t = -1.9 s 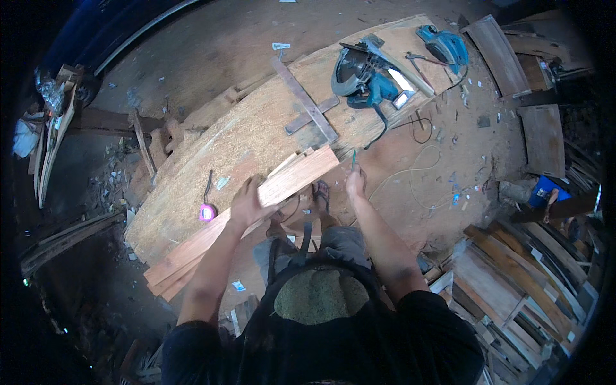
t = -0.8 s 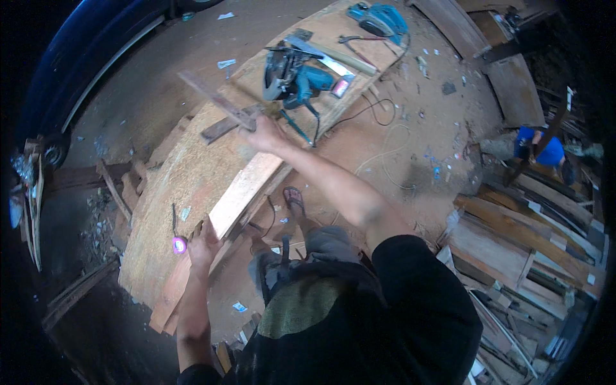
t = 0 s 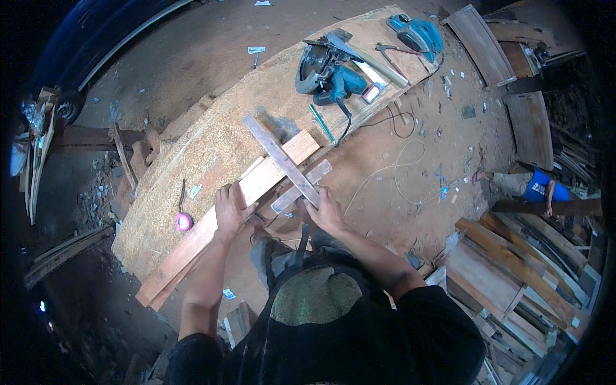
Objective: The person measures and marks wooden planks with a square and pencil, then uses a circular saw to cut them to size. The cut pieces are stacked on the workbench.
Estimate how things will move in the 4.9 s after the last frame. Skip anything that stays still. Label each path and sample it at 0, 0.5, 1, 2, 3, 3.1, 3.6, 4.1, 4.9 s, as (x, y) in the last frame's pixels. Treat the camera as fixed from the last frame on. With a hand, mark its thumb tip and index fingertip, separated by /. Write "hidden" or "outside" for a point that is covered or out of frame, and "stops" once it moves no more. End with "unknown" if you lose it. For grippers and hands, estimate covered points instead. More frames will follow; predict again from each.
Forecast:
teal circular saw: (327, 73) (327, 73) (327, 73) (327, 73) (325, 73) (327, 71) (369, 86) (344, 179) (314, 188)
wooden T-square guide: (287, 167) (271, 169) (271, 169) (269, 172) (271, 170) (271, 169) (273, 166) (277, 160) (275, 155)
long reddish wooden plank: (223, 210) (227, 209) (232, 204) (222, 213) (225, 213) (224, 211) (220, 217) (222, 214) (218, 222)
left hand: (254, 206)/(235, 181) (275, 205)/(263, 173) (273, 204)/(263, 171) (272, 202)/(262, 171) (274, 205)/(265, 174) (275, 205)/(266, 173) (277, 203)/(268, 170) (279, 199)/(271, 165) (284, 198)/(276, 163)
right hand: (306, 203)/(317, 189) (293, 193)/(298, 179) (302, 178)/(304, 165) (364, 336)/(306, 325) (319, 109)/(319, 104) (321, 104)/(322, 102) (367, 92)/(373, 86) (363, 194)/(363, 182) (335, 202)/(335, 195)

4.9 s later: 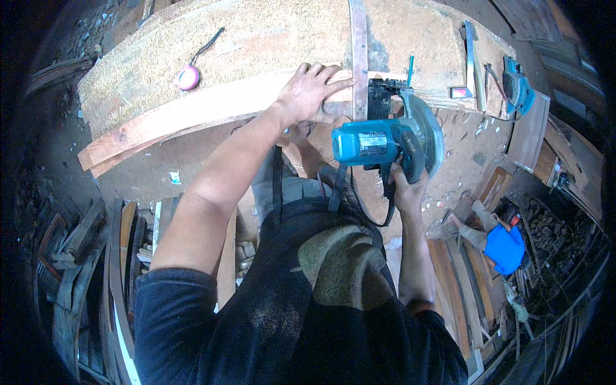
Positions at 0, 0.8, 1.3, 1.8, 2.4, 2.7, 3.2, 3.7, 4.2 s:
teal circular saw: (390, 138) (390, 133) (388, 129) (388, 122) (388, 109) (388, 103) (389, 92) (391, 75) (457, 55)
wooden T-square guide: (360, 72) (359, 77) (358, 75) (357, 67) (357, 68) (356, 67) (356, 67) (353, 56) (354, 76)
left hand: (333, 119)/(353, 81) (328, 115)/(353, 79) (325, 113)/(351, 80) (325, 112)/(351, 81) (323, 115)/(350, 82) (327, 118)/(349, 82) (325, 120)/(338, 80) (326, 120)/(325, 87) (326, 119)/(348, 82)
right hand: (394, 163)/(397, 157) (396, 157)/(399, 154) (395, 154)/(398, 150) (394, 148)/(399, 142) (393, 137)/(397, 129) (396, 129)/(399, 124) (394, 119)/(398, 109) (394, 97)/(396, 89) (444, 57)/(452, 50)

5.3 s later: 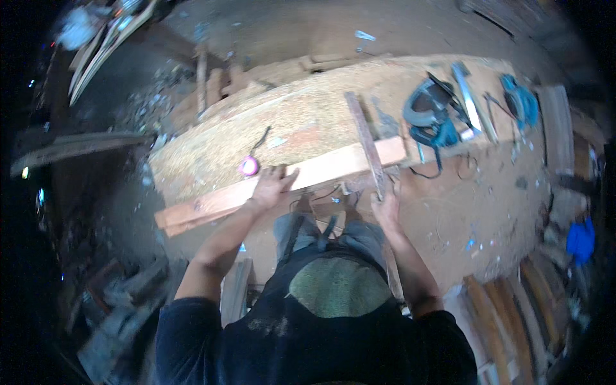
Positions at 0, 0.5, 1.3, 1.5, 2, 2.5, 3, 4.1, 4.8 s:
teal circular saw: (432, 114) (432, 114) (432, 114) (432, 114) (432, 114) (432, 114) (436, 112) (381, 186) (373, 184)
wooden T-square guide: (370, 151) (397, 181) (397, 185) (396, 187) (372, 168) (349, 155) (351, 152) (355, 145) (358, 152)
long reddish wooden plank: (279, 182) (232, 147) stops
long reddish wooden plank: (226, 214) (226, 214) (264, 188) (261, 189) (287, 181) (294, 177) (286, 180) (277, 181) (267, 186)
left hand: (286, 191)/(297, 171) (227, 160)/(228, 140) (284, 197)/(277, 168) (275, 198)/(267, 169) (322, 185)/(312, 154) (345, 186)/(348, 152) (348, 187)/(346, 148) (348, 186)/(350, 149) (349, 183)/(352, 148)
right hand: (375, 193)/(385, 173) (388, 229)/(402, 214) (388, 234)/(402, 219) (387, 234)/(401, 219) (373, 212)/(384, 196) (368, 181)/(378, 166) (420, 136)/(420, 135) (392, 212)/(396, 204) (392, 208)/(395, 199)

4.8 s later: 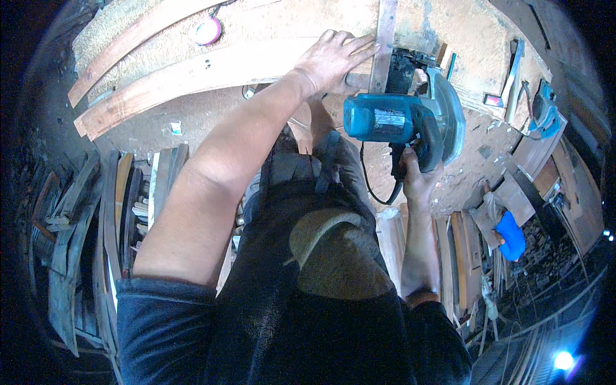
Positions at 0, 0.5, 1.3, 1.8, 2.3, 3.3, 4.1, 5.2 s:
teal circular saw: (406, 114) (406, 114) (409, 104) (412, 90) (415, 79) (500, 79) (485, 64) (485, 64)
wooden T-square guide: (382, 53) (382, 56) (383, 40) (382, 36) (381, 39) (372, 49) (370, 51) (363, 40)
long reddish wooden plank: (231, 67) (235, 65) (231, 65) (228, 66) (231, 63) (247, 64) (270, 59) (230, 65)
small wooden offcut: (441, 55) (441, 55) (441, 55) (441, 55) (441, 55) (441, 55) (427, 54) (421, 88)
left hand: (352, 86)/(377, 44) (350, 84)/(377, 44) (354, 82)/(376, 45) (349, 76)/(372, 46) (347, 81)/(372, 45) (348, 93)/(363, 45) (343, 89)/(363, 42) (265, 84)/(278, 47)
right hand: (408, 148)/(414, 138) (407, 147)/(411, 142) (410, 135)/(415, 130) (414, 123)/(419, 117) (414, 112)/(419, 99) (490, 79)/(497, 75) (412, 56)/(416, 49) (347, 99)/(375, 90)

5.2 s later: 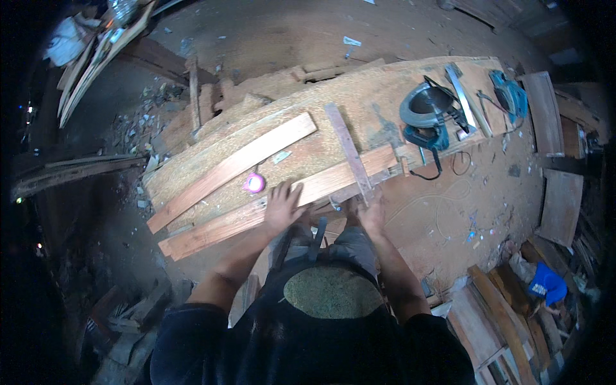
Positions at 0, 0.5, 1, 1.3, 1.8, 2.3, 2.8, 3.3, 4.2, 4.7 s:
wooden T-square guide: (351, 157) (358, 155) (366, 180) (372, 191) (372, 187) (372, 190) (377, 188) (343, 159) stops
long reddish wooden plank: (277, 202) (248, 181) (233, 159) (239, 157) stops
long reddish wooden plank: hidden (269, 208) (269, 208) (273, 202) (287, 195) (279, 190) (281, 188) (286, 189) (281, 197) (282, 196)
small wooden offcut: (405, 167) (405, 167) (405, 167) (405, 167) (405, 167) (405, 167) (405, 167) (405, 167) (402, 150) (402, 133)
left hand: (303, 209)/(302, 184) (240, 203)/(239, 175) (231, 179)/(219, 163) (267, 220)/(257, 190) (281, 217)/(272, 186) (276, 211)/(262, 186) (287, 207)/(274, 180) (294, 206)/(282, 178) (341, 193)/(344, 160) (340, 193)/(340, 159)
right hand: (359, 201)/(375, 186) (360, 206)/(371, 192) (366, 228)/(377, 216) (371, 236)/(382, 227) (371, 233)/(383, 222) (369, 237)/(382, 225) (375, 234)/(387, 222) (354, 199)/(365, 187) (399, 166)/(400, 159) (413, 146)/(415, 137)

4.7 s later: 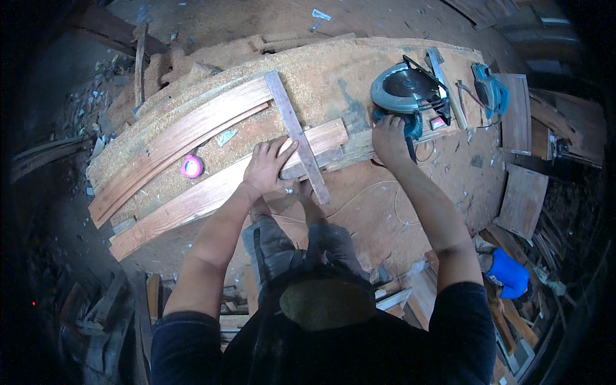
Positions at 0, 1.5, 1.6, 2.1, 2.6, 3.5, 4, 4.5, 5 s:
teal circular saw: (406, 96) (341, 178) (340, 178) (339, 175) (338, 174) (335, 170) (332, 159) (330, 150) (326, 132)
wooden T-square guide: (299, 140) (298, 129) (299, 130) (305, 142) (305, 143) (298, 135) (293, 130) (289, 124) (284, 121)
long reddish wooden plank: (226, 186) (221, 191) (220, 192) (216, 192) stops
left hand: (293, 182)/(295, 143) (295, 181)/(299, 142) (296, 181)/(299, 141) (295, 176)/(302, 140) (296, 173)/(302, 140) (294, 174)/(299, 143) (295, 177)/(297, 144) (291, 183)/(295, 146) (288, 188)/(290, 155)
right hand: (381, 131)/(384, 121) (351, 204)/(353, 196) (351, 205)/(354, 198) (353, 198)/(355, 193) (351, 199)/(355, 191) (345, 195)/(348, 187) (338, 187)/(340, 176) (328, 177)/(331, 165) (314, 154)/(320, 146)

